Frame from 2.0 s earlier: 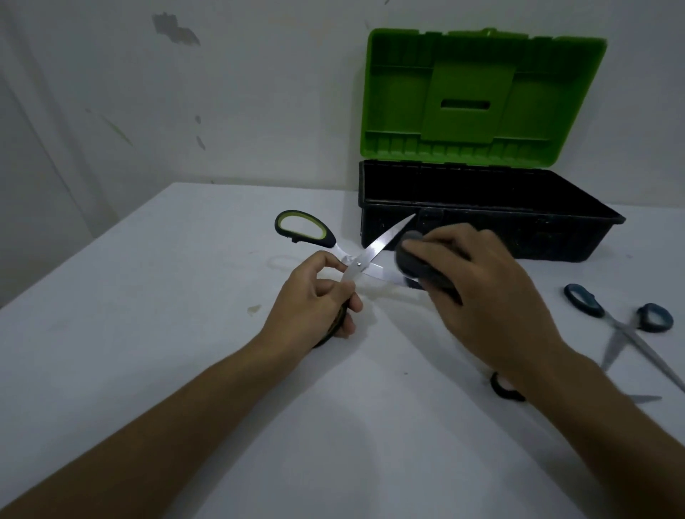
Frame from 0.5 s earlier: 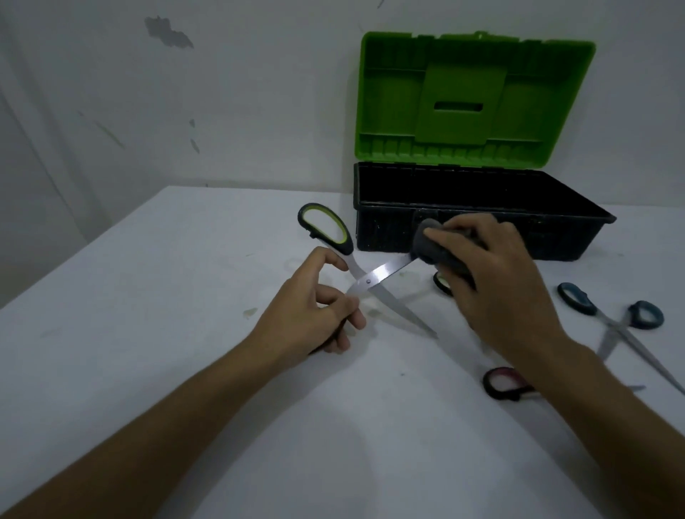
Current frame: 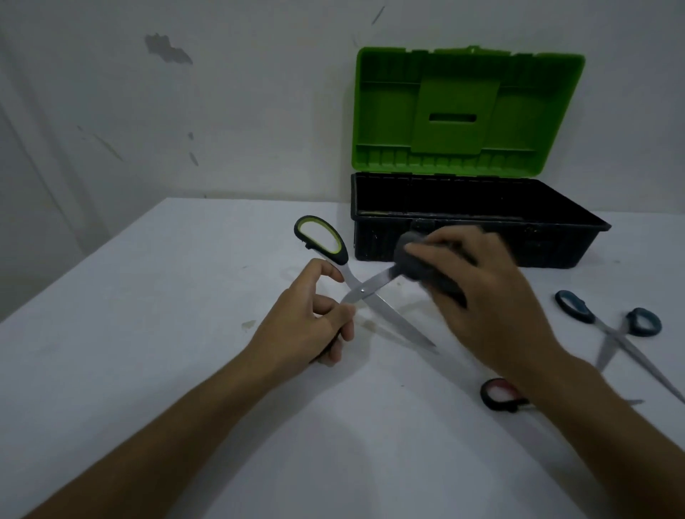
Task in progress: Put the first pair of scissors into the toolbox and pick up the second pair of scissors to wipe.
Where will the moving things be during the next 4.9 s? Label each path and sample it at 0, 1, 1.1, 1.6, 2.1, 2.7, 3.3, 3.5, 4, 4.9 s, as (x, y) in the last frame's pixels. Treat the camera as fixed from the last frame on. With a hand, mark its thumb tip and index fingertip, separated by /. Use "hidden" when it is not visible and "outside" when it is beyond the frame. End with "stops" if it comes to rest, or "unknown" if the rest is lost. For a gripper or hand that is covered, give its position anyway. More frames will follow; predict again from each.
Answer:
large black and green scissors: (361, 291) (357, 285) (352, 284) (353, 286) (347, 271) (364, 293) (358, 294) (357, 296) (358, 290) (354, 296)
gray cloth bunched around a dark item: (427, 263) (403, 276) (440, 256) (430, 263) (442, 247) (399, 284) (431, 261) (385, 289) (401, 276) (408, 276)
left hand: (349, 302)/(346, 283) (347, 293)/(343, 275) (343, 292)/(339, 275) (344, 295)/(344, 276) (338, 282)/(338, 280) (367, 307)/(347, 312) (369, 312)/(344, 315) (370, 310)/(342, 312) (371, 307)/(342, 311) (365, 317)/(335, 317)
right hand: (425, 286)/(417, 247) (411, 295)/(394, 261) (445, 280)/(434, 240) (430, 281)/(421, 243) (441, 268)/(440, 226) (404, 295)/(387, 267) (437, 276)/(426, 244) (394, 300)/(376, 273) (411, 292)/(392, 260) (411, 292)/(400, 257)

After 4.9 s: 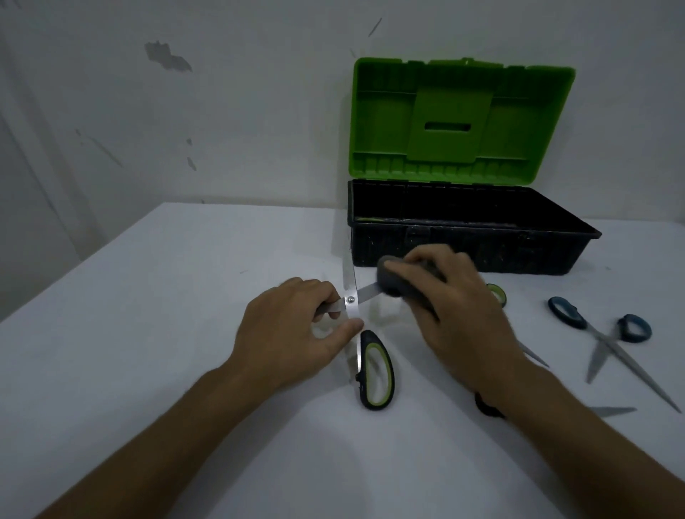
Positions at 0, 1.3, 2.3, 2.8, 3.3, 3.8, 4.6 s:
gray cloth bunched around a dark item: (405, 281) (389, 291) (446, 248) (388, 281) (425, 254) (393, 275) (368, 284)
left hand: (362, 322)/(332, 322) (363, 315)/(327, 326) (365, 313)/(333, 327) (370, 312)/(337, 330) (373, 319)/(338, 335) (372, 314)/(334, 336) (365, 306)/(333, 324)
right hand: (407, 297)/(396, 263) (396, 307)/(378, 274) (457, 276)/(453, 217) (388, 327)/(375, 276) (437, 291)/(413, 244) (420, 306)/(389, 273) (380, 326)/(367, 265)

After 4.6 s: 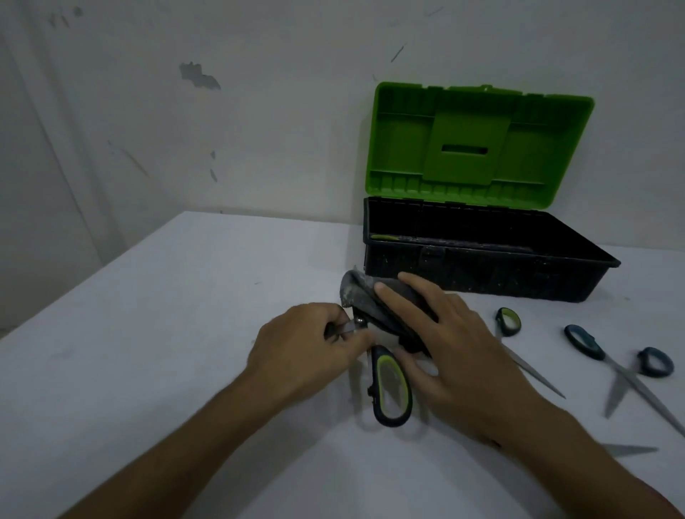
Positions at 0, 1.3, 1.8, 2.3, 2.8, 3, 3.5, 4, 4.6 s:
large black and green scissors: (364, 326) (377, 333) (368, 324) (380, 328) (375, 328) (372, 329) (405, 261) (446, 214) (444, 240)
gray cloth bunched around a dark item: (382, 303) (389, 305) (387, 297) (445, 265) (409, 286) (402, 288) (488, 226) (577, 192) (547, 213)
left hand: (379, 325)/(345, 341) (386, 335)/(359, 350) (374, 325)/(357, 352) (383, 332)/(375, 358) (379, 334)/(364, 359) (380, 332)/(365, 359) (418, 254)/(390, 284) (452, 214)/(445, 224) (469, 222)/(445, 229)
right hand: (393, 346)/(382, 284) (407, 317)/(394, 287) (406, 314)/(392, 282) (457, 282)/(454, 241) (427, 298)/(414, 261) (410, 306)/(400, 280) (501, 223)/(485, 199) (583, 183)/(575, 168) (554, 198)/(542, 191)

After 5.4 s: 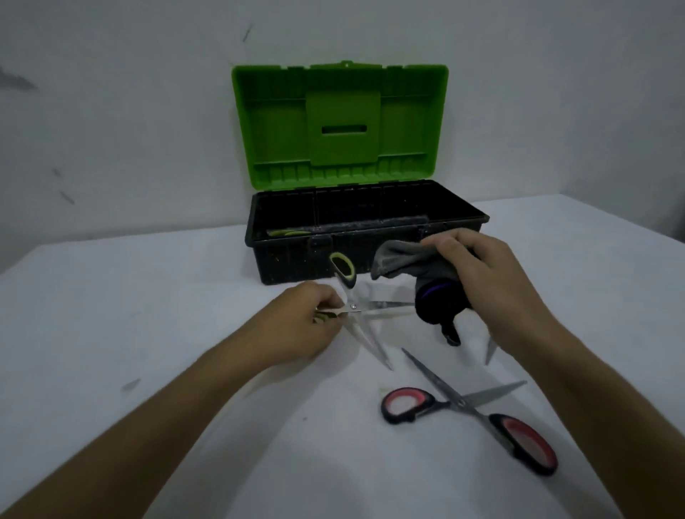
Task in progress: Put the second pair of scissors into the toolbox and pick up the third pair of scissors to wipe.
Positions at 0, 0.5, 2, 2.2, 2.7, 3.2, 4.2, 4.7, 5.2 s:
small black and green scissors: (354, 307) (252, 336) (254, 355) (251, 357) (248, 350) (250, 351) (251, 346) (247, 345) (239, 340)
gray cloth bunched around a dark item: (420, 268) (289, 321) (281, 339) (287, 341) (316, 319) (290, 335) (301, 320) (287, 334) (281, 334)
left hand: (340, 316)/(345, 318) (246, 337)/(254, 356) (244, 354)/(250, 374) (244, 356)/(250, 378) (243, 350)/(255, 364) (243, 352)/(252, 369) (236, 353)/(253, 365) (233, 349)/(244, 370) (229, 345)/(240, 366)
right hand: (441, 233)/(420, 246) (289, 340)/(273, 294) (284, 360)/(265, 323) (288, 365)/(269, 333) (322, 340)/(304, 311) (292, 357)/(276, 324) (307, 340)/(289, 314) (302, 379)/(276, 355) (288, 380)/(265, 356)

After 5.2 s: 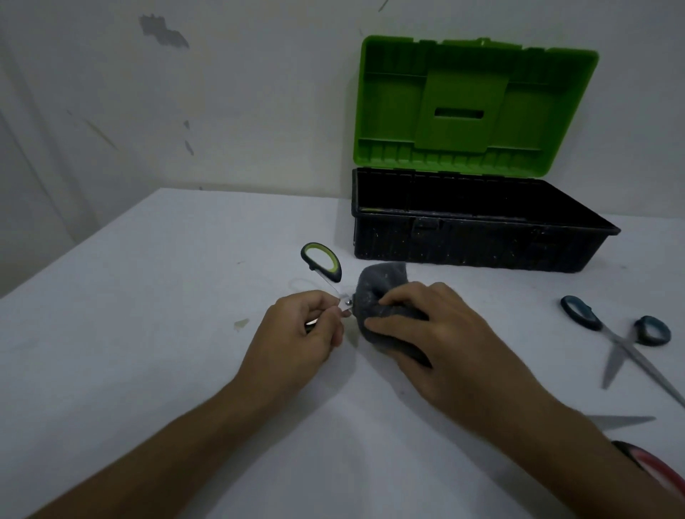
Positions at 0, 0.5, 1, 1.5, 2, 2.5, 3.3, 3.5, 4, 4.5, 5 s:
small black and green scissors: (347, 304) (338, 283) (323, 271) (336, 287) (350, 294) (358, 305) (363, 299) (358, 310) (364, 334) (368, 314) (367, 316)
gray cloth bunched around a dark item: (386, 307) (386, 302) (407, 320) (388, 331) (417, 289) (431, 277) (440, 285) (432, 292) (391, 321) (438, 277) (472, 254)
left hand: (334, 307)/(344, 329) (328, 293)/(340, 310) (314, 280)/(324, 293) (325, 293)/(335, 309) (337, 297)/(349, 314) (345, 307)/(357, 324) (340, 309)/(345, 311) (345, 318)/(346, 321) (361, 329)/(363, 335) (357, 318)/(359, 327) (357, 317)/(362, 325)
right hand: (387, 353)/(369, 325) (386, 337)/(377, 305) (408, 345)/(393, 315) (393, 362)/(372, 327) (418, 311)/(410, 271) (433, 299)/(422, 266) (439, 296)/(434, 270) (433, 302)/(424, 277) (403, 346)/(380, 320) (451, 297)/(429, 266) (481, 277)/(478, 233)

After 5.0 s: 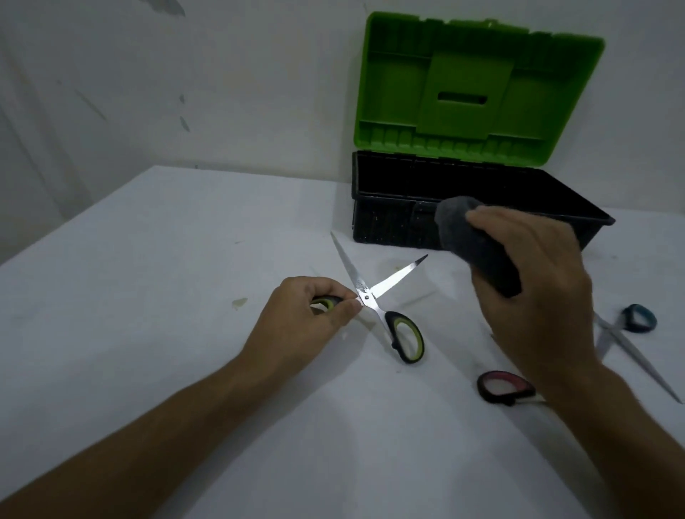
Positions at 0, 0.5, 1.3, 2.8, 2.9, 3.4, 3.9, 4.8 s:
small black and green scissors: (366, 296) (363, 292) (368, 291) (353, 263) (353, 263) (372, 282) stops
gray cloth bunched around a dark item: (472, 238) (429, 260) (415, 268) (398, 290) (397, 292) (418, 263) (436, 251) (408, 257)
left hand: (356, 298)/(361, 305) (354, 293)/(358, 301) (359, 295)/(361, 302) (349, 275)/(366, 269) (349, 274)/(365, 268) (363, 293)/(378, 286) (364, 303)/(379, 300) (371, 324)/(358, 281)
right hand: (479, 261)/(480, 216) (442, 276)/(427, 245) (423, 278)/(412, 253) (399, 305)/(385, 274) (394, 311)/(379, 279) (417, 277)/(410, 250) (436, 270)/(425, 249) (417, 280)/(402, 246)

